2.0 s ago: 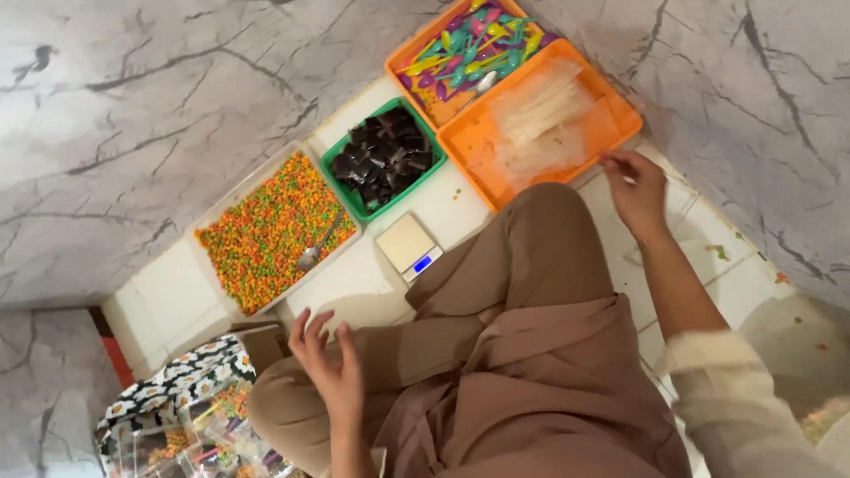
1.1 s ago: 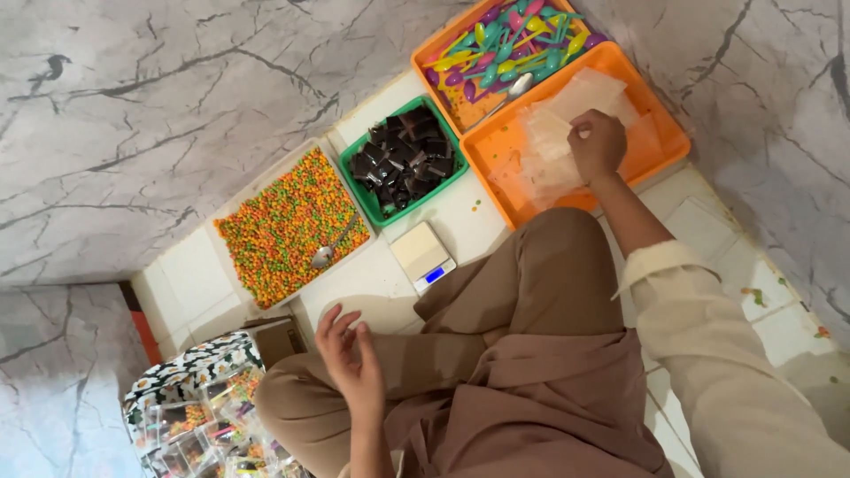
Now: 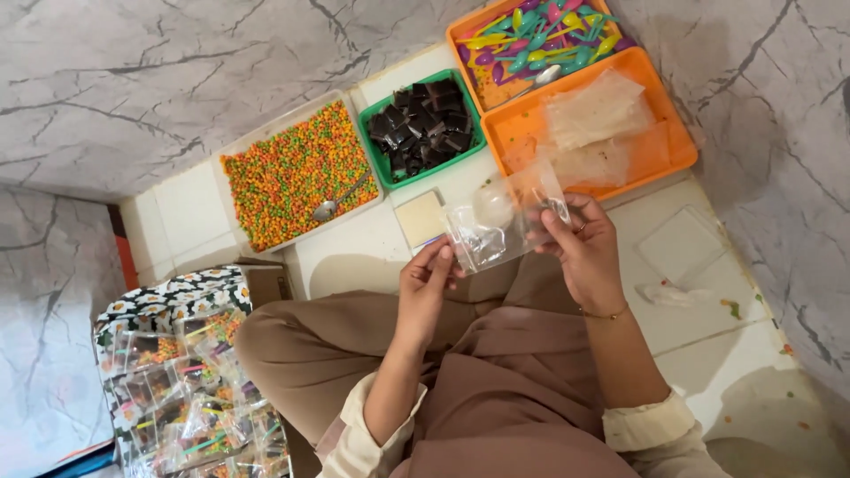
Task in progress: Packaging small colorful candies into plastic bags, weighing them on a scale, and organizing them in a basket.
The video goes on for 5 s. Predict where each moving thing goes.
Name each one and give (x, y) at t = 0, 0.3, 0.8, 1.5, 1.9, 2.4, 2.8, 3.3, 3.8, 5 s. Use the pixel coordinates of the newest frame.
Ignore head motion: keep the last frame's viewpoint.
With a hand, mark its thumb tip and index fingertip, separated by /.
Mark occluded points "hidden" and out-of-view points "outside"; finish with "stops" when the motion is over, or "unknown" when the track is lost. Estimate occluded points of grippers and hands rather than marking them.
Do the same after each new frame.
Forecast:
clear plastic bag: (505, 216) (495, 234) (480, 243) (432, 256) (461, 251) (454, 124) (487, 101) (448, 84) (440, 106) (412, 231)
left hand: (446, 252)/(451, 238) (433, 260)/(460, 254) (430, 272)/(452, 259) (468, 279)/(466, 271) (497, 286)/(493, 279) (488, 154)/(480, 157) (491, 122)/(492, 71) (477, 102)/(449, 57) (470, 124)/(440, 75) (451, 252)/(401, 210)
right hand: (549, 213)/(559, 202) (536, 222)/(546, 211) (519, 229)/(534, 216) (453, 294)/(461, 268) (497, 276)/(493, 273) (502, 160)/(512, 145) (506, 99)/(511, 90) (486, 52)/(486, 47) (507, 32)/(510, 29) (437, 230)/(430, 221)

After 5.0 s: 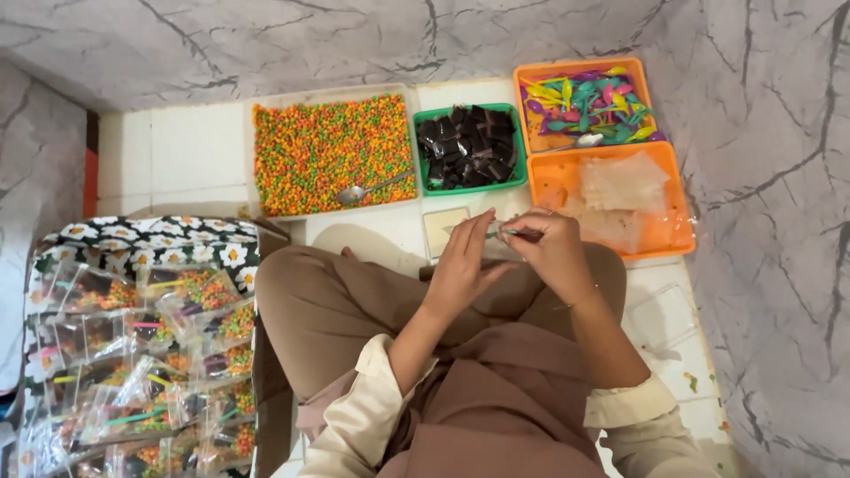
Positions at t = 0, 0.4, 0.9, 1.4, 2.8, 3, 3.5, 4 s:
clear plastic bag: (489, 234) (451, 245) (379, 213) (262, 91) (254, 100) (272, 107) (299, 95) (287, 86)
teal plastic spoon: (502, 234) (462, 241) (379, 210) hidden hidden hidden hidden hidden
metal spoon: (364, 191) (364, 191) (364, 191) (375, 161) (336, 119) (335, 81) (307, 37) (347, 138)
left hand: (515, 264)/(493, 211) (487, 271)/(447, 223) (404, 227)/(363, 189) (278, 93)/(243, 65) (274, 114)/(228, 85) (288, 116)/(254, 87) (316, 103)/(280, 75) (301, 101)/(265, 66)
right hand: (506, 240)/(504, 230) (466, 249)/(460, 239) (391, 223)/(388, 214) (400, 145)/(404, 141) (364, 88)/(358, 100) (370, 38)/(365, 56) (334, 22)/(327, 24) (356, 116)/(353, 128)

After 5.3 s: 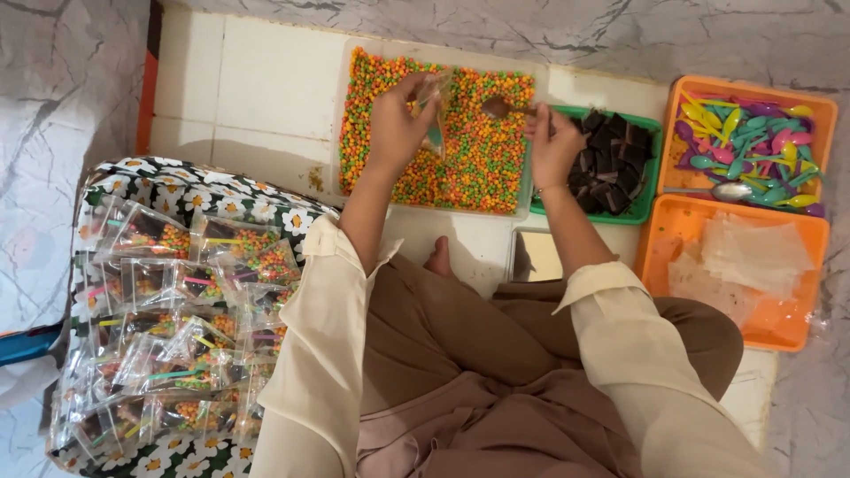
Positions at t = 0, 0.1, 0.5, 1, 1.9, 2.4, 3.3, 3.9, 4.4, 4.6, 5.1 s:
clear plastic bag: (432, 113) (429, 106) (422, 116) (435, 121) (431, 118) (439, 123) (506, 240) (591, 423) (625, 411) (634, 412) (670, 429)
teal plastic spoon: (434, 130) hidden hidden hidden hidden hidden hidden outside (637, 468) (641, 470) outside
metal spoon: (511, 109) (496, 116) (480, 115) (473, 94) (496, 129) (478, 99) (488, 168) stops
left hand: (435, 102)/(428, 76) (440, 104)/(430, 72) (431, 135)/(413, 91) (446, 137)/(423, 91) (442, 133)/(421, 96) (453, 136)/(430, 95) (516, 224)/(501, 188) (592, 376)/(559, 318) (599, 368)/(566, 318) (593, 362)/(568, 321) (598, 356)/(561, 304)
right hand: (539, 107)/(531, 104) (530, 115)/(518, 120) (544, 100)/(532, 106) (502, 83)/(496, 88) (561, 115)/(546, 122) (520, 95)/(514, 89) (505, 245)/(507, 219) (630, 383)/(621, 379) (645, 397)/(648, 380) (691, 392)/(661, 401) (697, 375)/(705, 363)

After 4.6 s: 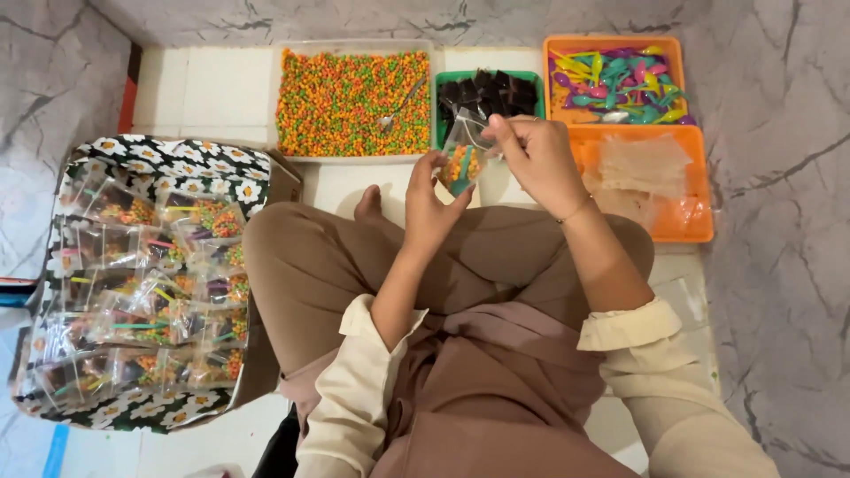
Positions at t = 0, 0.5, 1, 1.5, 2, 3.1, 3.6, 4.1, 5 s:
clear plastic bag: (464, 154) (501, 171) (483, 197) (474, 194) (472, 183) (472, 183) (472, 183) (472, 183) (381, 132)
teal plastic spoon: (462, 173) (493, 190) (478, 204) (469, 198) (465, 188) (465, 188) (465, 188) (465, 188) (377, 141)
left hand: (474, 190)/(441, 153) (500, 214)/(469, 191) (476, 242)/(466, 248) (464, 242)/(447, 238) (455, 238)/(450, 235) (454, 234)/(453, 231) (413, 209)/(409, 198) (392, 202)/(390, 197) (388, 136)/(357, 91)
right hand: (492, 120)/(494, 157) (539, 160)/(545, 152) (520, 190)/(526, 181) (507, 194)/(517, 180) (502, 194)/(518, 183) (624, 206)/(634, 192) (619, 208)/(620, 196) (514, 191)/(524, 184) (403, 88)/(396, 90)

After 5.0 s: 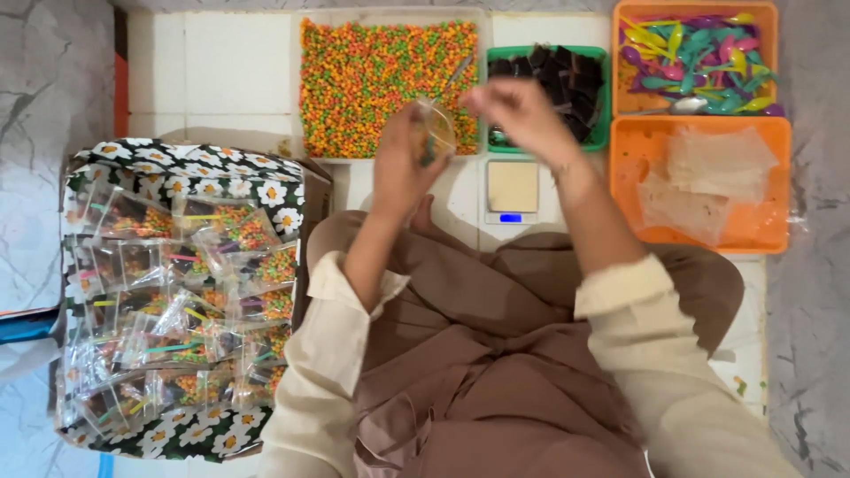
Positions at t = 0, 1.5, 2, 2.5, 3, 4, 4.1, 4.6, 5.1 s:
clear plastic bag: (432, 134) (329, 100) (355, 84) (406, 115) (513, 165) (524, 175) stops
teal plastic spoon: (429, 150) hidden (352, 92) (434, 136) (510, 178) (520, 185) stops
metal spoon: (453, 80) (408, 67) (393, 39) (442, 117) (422, 112) stops
left hand: (449, 155)/(416, 103) (335, 117)/(306, 69) (372, 99)/(332, 53) (440, 126)/(390, 81) (525, 204)/(489, 129) (467, 209)/(437, 180) (470, 210)/(440, 181) (467, 216)/(440, 188) (470, 214)/(447, 186)
right hand: (474, 100)/(462, 97) (438, 34)/(436, 45) (410, 27)/(417, 25) (477, 98)/(473, 91) (551, 169)/(556, 166) (768, 315)/(771, 304) (758, 334)/(760, 325) (742, 323)/(739, 312) (741, 316)/(736, 305)

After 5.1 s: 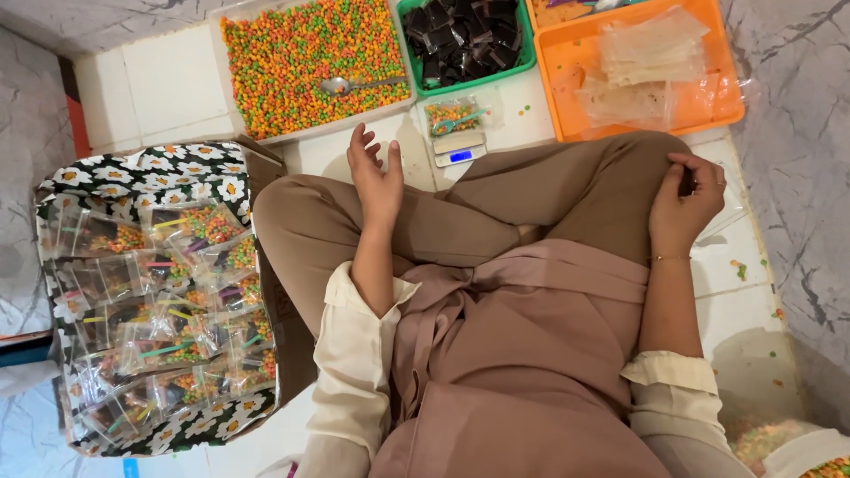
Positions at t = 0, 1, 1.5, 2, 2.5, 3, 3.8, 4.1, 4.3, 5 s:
clear plastic bag: (460, 114) (460, 114) (460, 114) (460, 114) (436, 118) (433, 115) (396, 120) (404, 107) (420, 112) (426, 142)
teal plastic spoon: (454, 122) (454, 122) (454, 122) (454, 122) (433, 125) (429, 110) (393, 110) (402, 102) (416, 108) (408, 143)
dark chocolate packet: hidden hidden hidden hidden hidden hidden (455, 32) (468, 12) (462, 21) (440, 144)
left hand: (394, 147)/(364, 126) (401, 148)/(372, 122) (405, 147)/(377, 121) (396, 143)/(368, 117) (405, 139)/(382, 112) (455, 153)/(413, 89) (427, 140)/(383, 101) (432, 129)/(387, 89) (447, 131)/(400, 86) (454, 160)/(415, 106)
right hand: (677, 170)/(669, 160) (676, 164)/(667, 156) (669, 161)/(662, 149) (486, 106)/(504, 96) (466, 113)/(482, 113) (442, 107)/(446, 104) (456, 48)/(457, 51) (474, 17)/(478, 15) (469, 24)/(467, 11) (457, 130)/(437, 131)

